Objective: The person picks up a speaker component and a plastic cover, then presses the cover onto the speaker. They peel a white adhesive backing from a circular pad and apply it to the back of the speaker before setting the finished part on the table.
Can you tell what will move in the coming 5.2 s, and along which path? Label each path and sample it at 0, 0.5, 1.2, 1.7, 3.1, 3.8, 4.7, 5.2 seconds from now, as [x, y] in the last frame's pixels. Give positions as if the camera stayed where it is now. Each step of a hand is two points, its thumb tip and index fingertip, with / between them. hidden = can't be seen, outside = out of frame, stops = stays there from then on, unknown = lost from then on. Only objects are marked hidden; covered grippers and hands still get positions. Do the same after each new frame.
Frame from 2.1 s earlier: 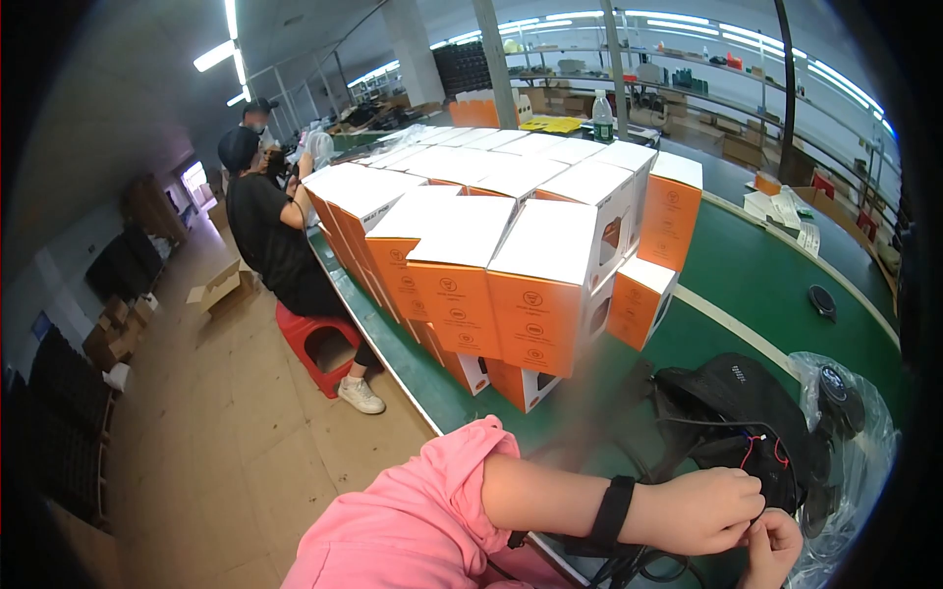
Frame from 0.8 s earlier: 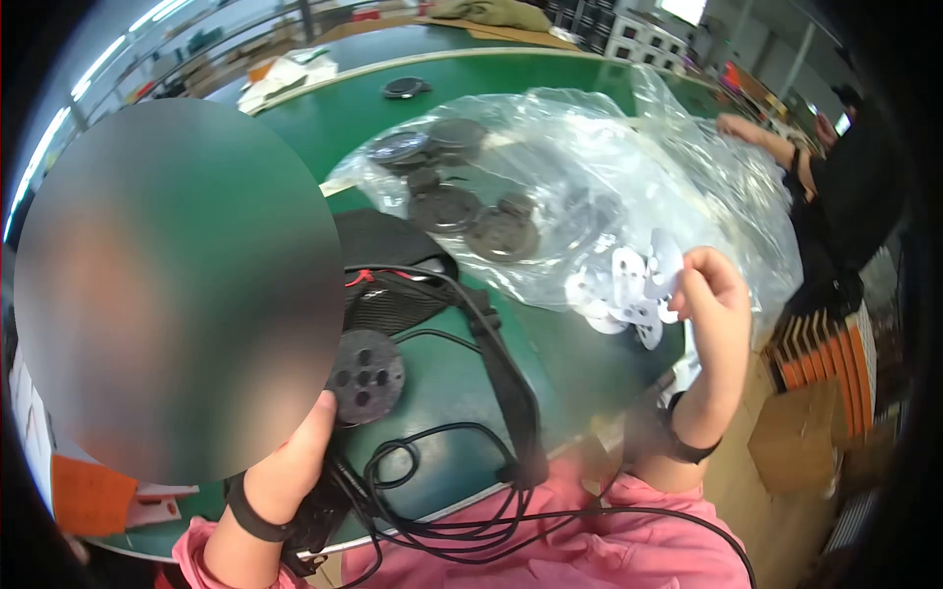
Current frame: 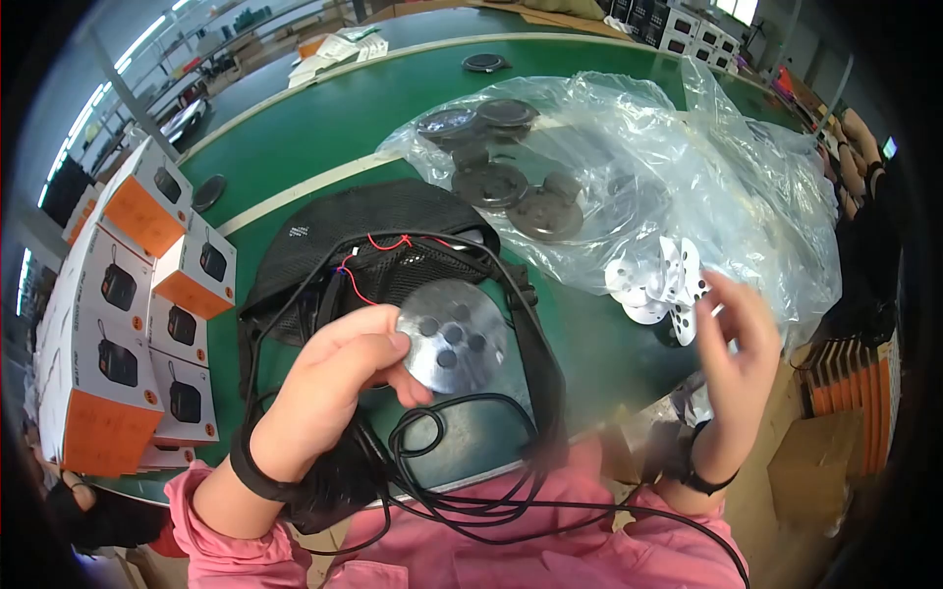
round black speaker cover: [547, 214] [563, 210] [568, 186] [383, 333] [361, 306] [373, 343] [363, 321] [374, 318]
black circular adhesive pad: [451, 337] [689, 391] [675, 361] [494, 395] [390, 355] [353, 383] [358, 366] [364, 371]
left hand: [402, 339]/[429, 344] [543, 251]/[533, 229] [532, 154]/[555, 150] [316, 270]/[365, 266] [306, 325]/[314, 280] [307, 404]/[304, 335] [283, 342]/[308, 304] [331, 378]/[321, 365]
right hand: [703, 312]/[708, 283] [680, 418]/[694, 394] [681, 403]/[689, 366] [513, 378]/[505, 347] [406, 337]/[399, 319] [421, 382]/[384, 371] [402, 375]/[396, 350] [408, 376]/[406, 357]

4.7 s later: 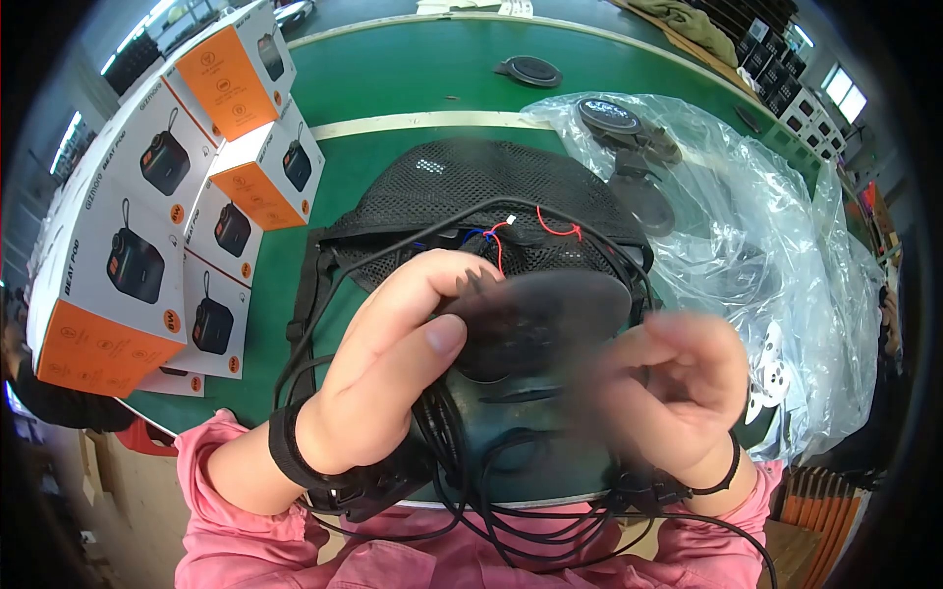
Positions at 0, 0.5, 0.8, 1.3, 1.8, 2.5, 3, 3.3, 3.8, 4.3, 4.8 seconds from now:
round black speaker cover: [538, 321] [549, 322] [543, 345] [562, 351] [573, 340] [566, 349] [563, 360] [558, 326] [553, 332] [546, 379] [550, 385]
black circular adhesive pad: [538, 386] [554, 397] [559, 401] [570, 391] [573, 383] [568, 401] [573, 402] [563, 379] [530, 399] [532, 415] [550, 414]
left hand: [455, 331]/[496, 284] [506, 395]/[509, 380] [503, 406]/[524, 388] [496, 411]/[515, 396] [505, 410]/[518, 386] [496, 415]/[521, 392] [503, 418]/[533, 400] [504, 386]/[529, 366] [466, 351]/[495, 311] [507, 456]/[515, 370] [511, 423]/[517, 375]
right hand: [590, 409]/[613, 387] [584, 408]/[615, 396] [573, 413]/[608, 396] [599, 438]/[589, 416] [594, 420]/[600, 406] [586, 420]/[593, 407] [574, 428]/[580, 407] [583, 407]/[609, 390] [600, 387]/[604, 363] [597, 421]/[597, 398] [598, 414]/[602, 395]

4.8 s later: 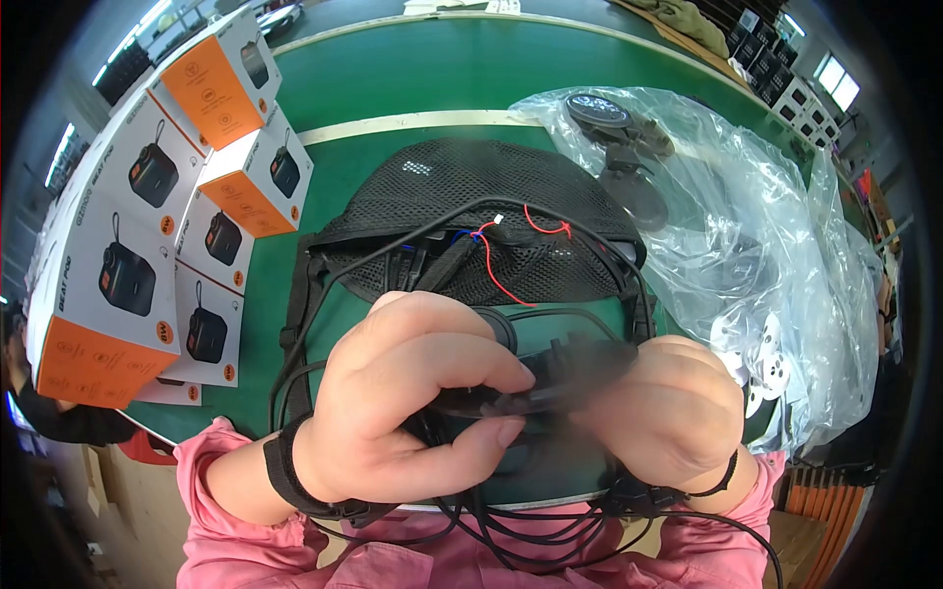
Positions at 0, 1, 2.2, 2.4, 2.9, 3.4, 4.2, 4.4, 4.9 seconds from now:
round black speaker cover: [530, 392] [533, 345] [431, 46] [474, 47] stops
black circular adhesive pad: [538, 418] [520, 364] hidden hidden hidden hidden hidden hidden hidden
black circular adhesive pad: [494, 330] [494, 330] [494, 330] [494, 330] [490, 341] [542, 298] [552, 318] [554, 326] [555, 332]
white perforated adhesive backing: hidden hidden hidden hidden hidden hidden [545, 356] [552, 354] [567, 335]
left hand: [499, 428]/[501, 380] [505, 350]/[511, 314] [447, 64]/[440, 70] [588, 171]/[576, 166] [487, 368]/[484, 322] [507, 362]/[545, 278] [516, 378]/[550, 292] [520, 378]/[555, 300] [525, 379]/[567, 310]
right hand: [589, 416]/[591, 398] [576, 341]/[600, 311] [573, 325]/[543, 296] [580, 314]/[553, 298] [566, 311]/[547, 304] [554, 339]/[543, 323] [560, 347]/[555, 345] [560, 353]/[560, 353] [563, 354]/[571, 353]

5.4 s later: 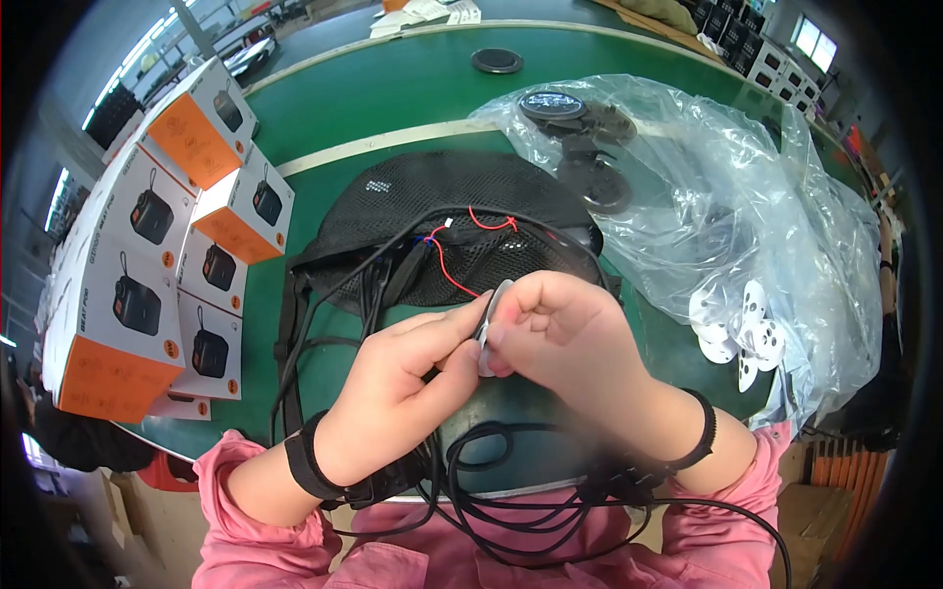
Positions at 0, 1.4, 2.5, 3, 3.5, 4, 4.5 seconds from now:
round black speaker cover: [594, 184] [594, 184] [607, 189] [643, 155] [506, 276] [423, 319] [423, 357]
black circular adhesive pad: [483, 321] [517, 348] [726, 225] [730, 222] [629, 340] [459, 384] [431, 389]
white perforated adhesive backing: [494, 327] [735, 334] hidden hidden hidden hidden hidden
left hand: [469, 358]/[494, 304] [465, 336]/[494, 327] [585, 215]/[592, 190] [655, 151]/[638, 134] [440, 289]/[443, 212] [373, 324]/[391, 276] [368, 390]/[381, 323]
right hand: [498, 334]/[501, 331] [745, 353]/[752, 321] [768, 213]/[744, 193] [773, 217]/[754, 190] [690, 291]/[656, 267] [497, 350]/[483, 294] [486, 392]/[478, 364]

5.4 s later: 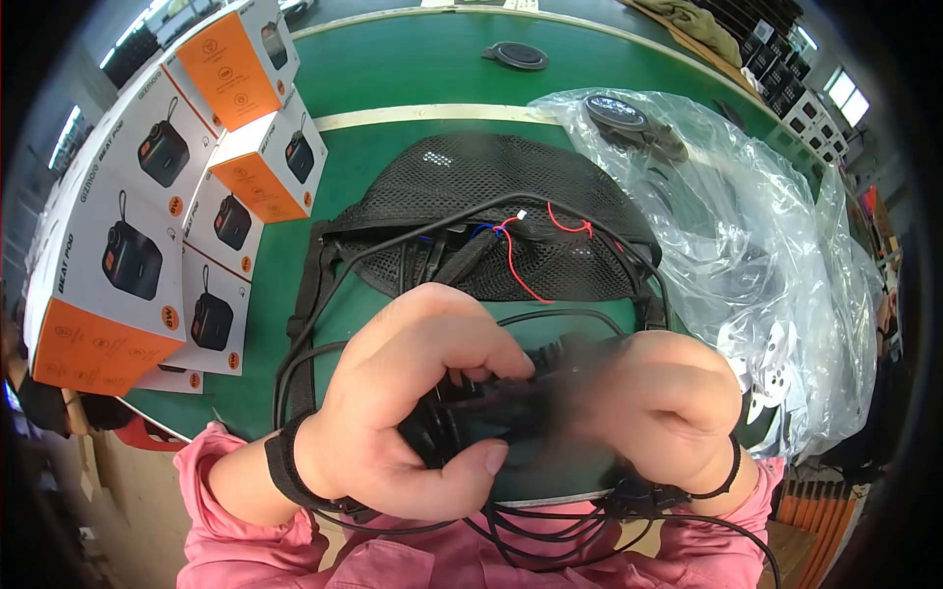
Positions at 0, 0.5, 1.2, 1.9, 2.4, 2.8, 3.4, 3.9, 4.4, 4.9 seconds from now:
round black speaker cover: [528, 386] [528, 410] [518, 404] [507, 356] [516, 350] [533, 317] [528, 83] [645, 62] stops
black circular adhesive pad: [516, 420] [538, 435] [528, 425] [522, 384] [517, 363] [534, 326] [514, 87] hidden hidden hidden
left hand: [491, 465]/[495, 376] [509, 463]/[511, 394] [487, 434]/[497, 391] [500, 374]/[502, 345] [457, 328]/[509, 298] [469, 306]/[501, 274] [459, 55]/[452, 75] [445, 46]/[427, 54] [612, 339]/[642, 316] [576, 326]/[597, 319]
right hand: [585, 431]/[585, 404] [604, 452]/[588, 427] [597, 441]/[571, 409] [559, 387]/[566, 365] [563, 333]/[566, 287] [568, 349]/[559, 265] [609, 285]/[570, 267] [591, 302]/[558, 284] [720, 193]/[713, 175] [662, 224]/[673, 210]

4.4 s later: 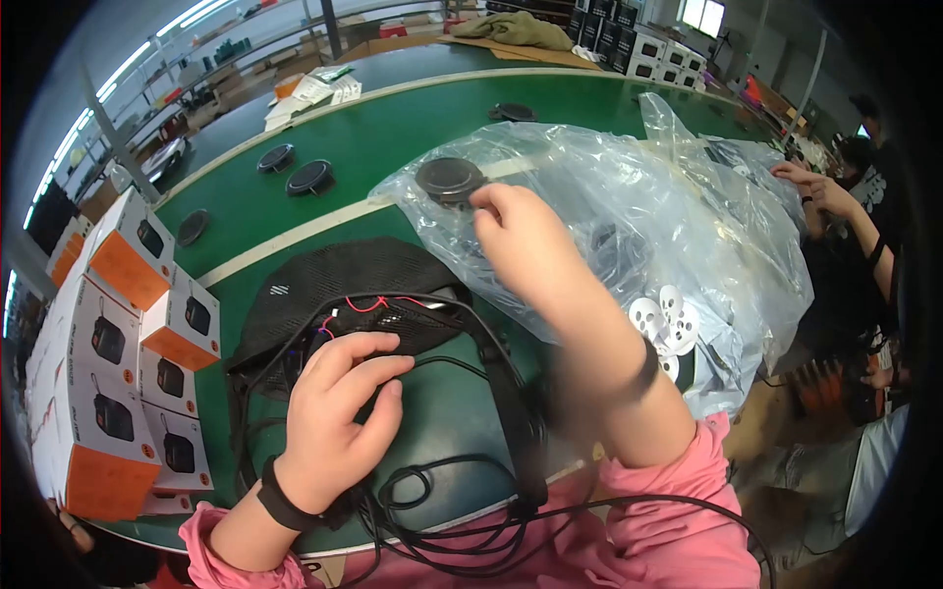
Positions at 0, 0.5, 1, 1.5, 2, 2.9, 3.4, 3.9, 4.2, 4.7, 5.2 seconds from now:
black circular adhesive pad: [484, 235] [483, 233] [468, 193] [347, 347] [358, 347] [356, 354] [370, 389] [348, 400] [343, 368] [382, 358] [424, 364]
white perforated adhesive backing: hidden hidden hidden hidden hidden hidden hidden [380, 386] [451, 358] [672, 314] [653, 306]
left hand: [385, 383]/[398, 359] [377, 381]/[390, 370] [379, 387]/[392, 368] [365, 390]/[350, 365] [367, 391]/[366, 376] [370, 388]/[365, 372] [373, 406]/[366, 397] [370, 404]/[363, 389] [333, 369]/[337, 354] [337, 365]/[354, 357] [370, 371]/[385, 359]
right hand: [486, 210]/[482, 195] [486, 251]/[495, 233] [478, 207]/[492, 187] [383, 376]/[373, 362] [392, 373]/[385, 362] [390, 382]/[385, 373] [420, 369]/[409, 369] [395, 382]/[384, 392] [503, 314]/[464, 309] [693, 321]/[687, 325] [674, 306]/[670, 298]

